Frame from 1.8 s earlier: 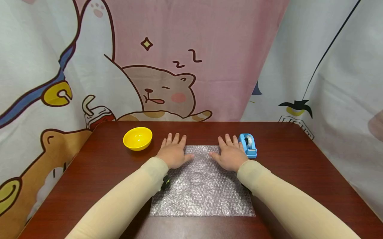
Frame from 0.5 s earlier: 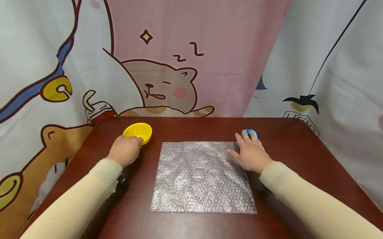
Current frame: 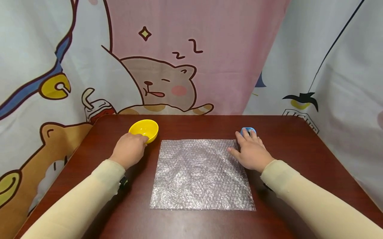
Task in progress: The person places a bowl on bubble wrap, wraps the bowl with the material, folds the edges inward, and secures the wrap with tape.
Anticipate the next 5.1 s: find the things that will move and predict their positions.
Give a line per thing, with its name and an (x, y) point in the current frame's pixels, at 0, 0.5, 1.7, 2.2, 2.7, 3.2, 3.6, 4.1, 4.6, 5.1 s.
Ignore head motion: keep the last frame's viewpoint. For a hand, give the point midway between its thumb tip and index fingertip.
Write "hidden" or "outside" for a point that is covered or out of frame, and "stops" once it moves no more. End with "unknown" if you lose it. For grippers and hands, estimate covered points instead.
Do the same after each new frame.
yellow plastic bowl: (144, 131) (171, 138) (203, 164) stops
clear bubble wrap sheet: (201, 174) (201, 174) (201, 174) (201, 174) (201, 174) (203, 180) (204, 180) (206, 180) stops
left hand: (150, 146) (172, 155) (200, 179) (200, 181) stops
right hand: (237, 140) (237, 142) (234, 143) (228, 143) (229, 146) (229, 144) (233, 141) (236, 142) (228, 147) (220, 150)

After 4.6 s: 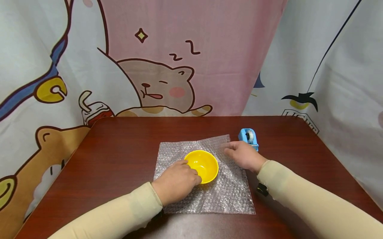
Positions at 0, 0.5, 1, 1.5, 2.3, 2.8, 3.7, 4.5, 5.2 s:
clear bubble wrap sheet: (203, 185) (203, 185) (202, 186) (201, 186) (200, 186) (200, 186) (193, 185) stops
left hand: (199, 184) (199, 185) (199, 184) (197, 175) (196, 172) (196, 173) (189, 161) (166, 151) (168, 151)
right hand: (226, 149) (219, 152) (211, 161) (209, 165) (204, 171) (207, 160) (201, 165) unknown

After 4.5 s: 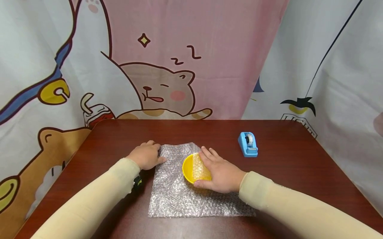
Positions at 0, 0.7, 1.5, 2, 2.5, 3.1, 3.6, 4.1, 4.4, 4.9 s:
left hand: (166, 153) (168, 153) (169, 154) (171, 155) (172, 154) (174, 152) (177, 152) (180, 153) (182, 154) (188, 159)

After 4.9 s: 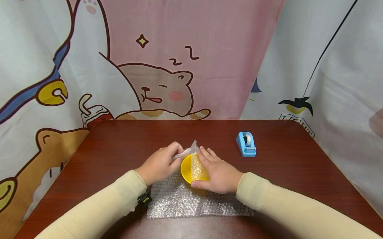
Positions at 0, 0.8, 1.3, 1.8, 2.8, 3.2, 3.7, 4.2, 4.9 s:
clear bubble wrap sheet: (190, 186) (192, 187) (193, 188) (194, 189) (196, 190) (196, 190) (199, 189) (199, 188) (200, 185)
left hand: (186, 159) (193, 167) (194, 166) (196, 170) (199, 167) unknown

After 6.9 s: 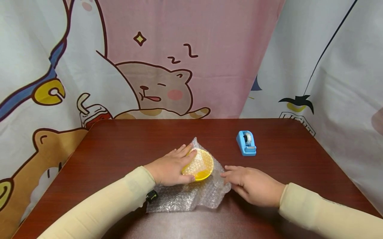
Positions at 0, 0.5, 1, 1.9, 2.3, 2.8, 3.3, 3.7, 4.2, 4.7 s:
clear bubble wrap sheet: (196, 183) (193, 183) (191, 183) (188, 182) (188, 182) stops
right hand: (233, 187) (225, 179) (224, 178) (211, 160) (207, 160) (205, 157) (199, 151) stops

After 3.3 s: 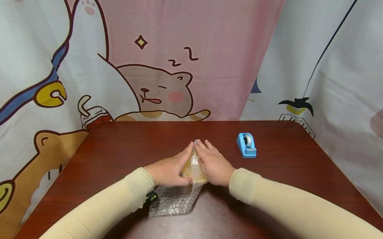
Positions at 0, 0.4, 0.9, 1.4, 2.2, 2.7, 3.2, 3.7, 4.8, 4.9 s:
clear bubble wrap sheet: (188, 184) (187, 184) (187, 183) (186, 182) (183, 181) stops
left hand: (197, 161) (197, 161) (194, 162) (188, 167) (180, 171) (176, 174) (170, 179) (166, 178) (164, 188) (164, 188)

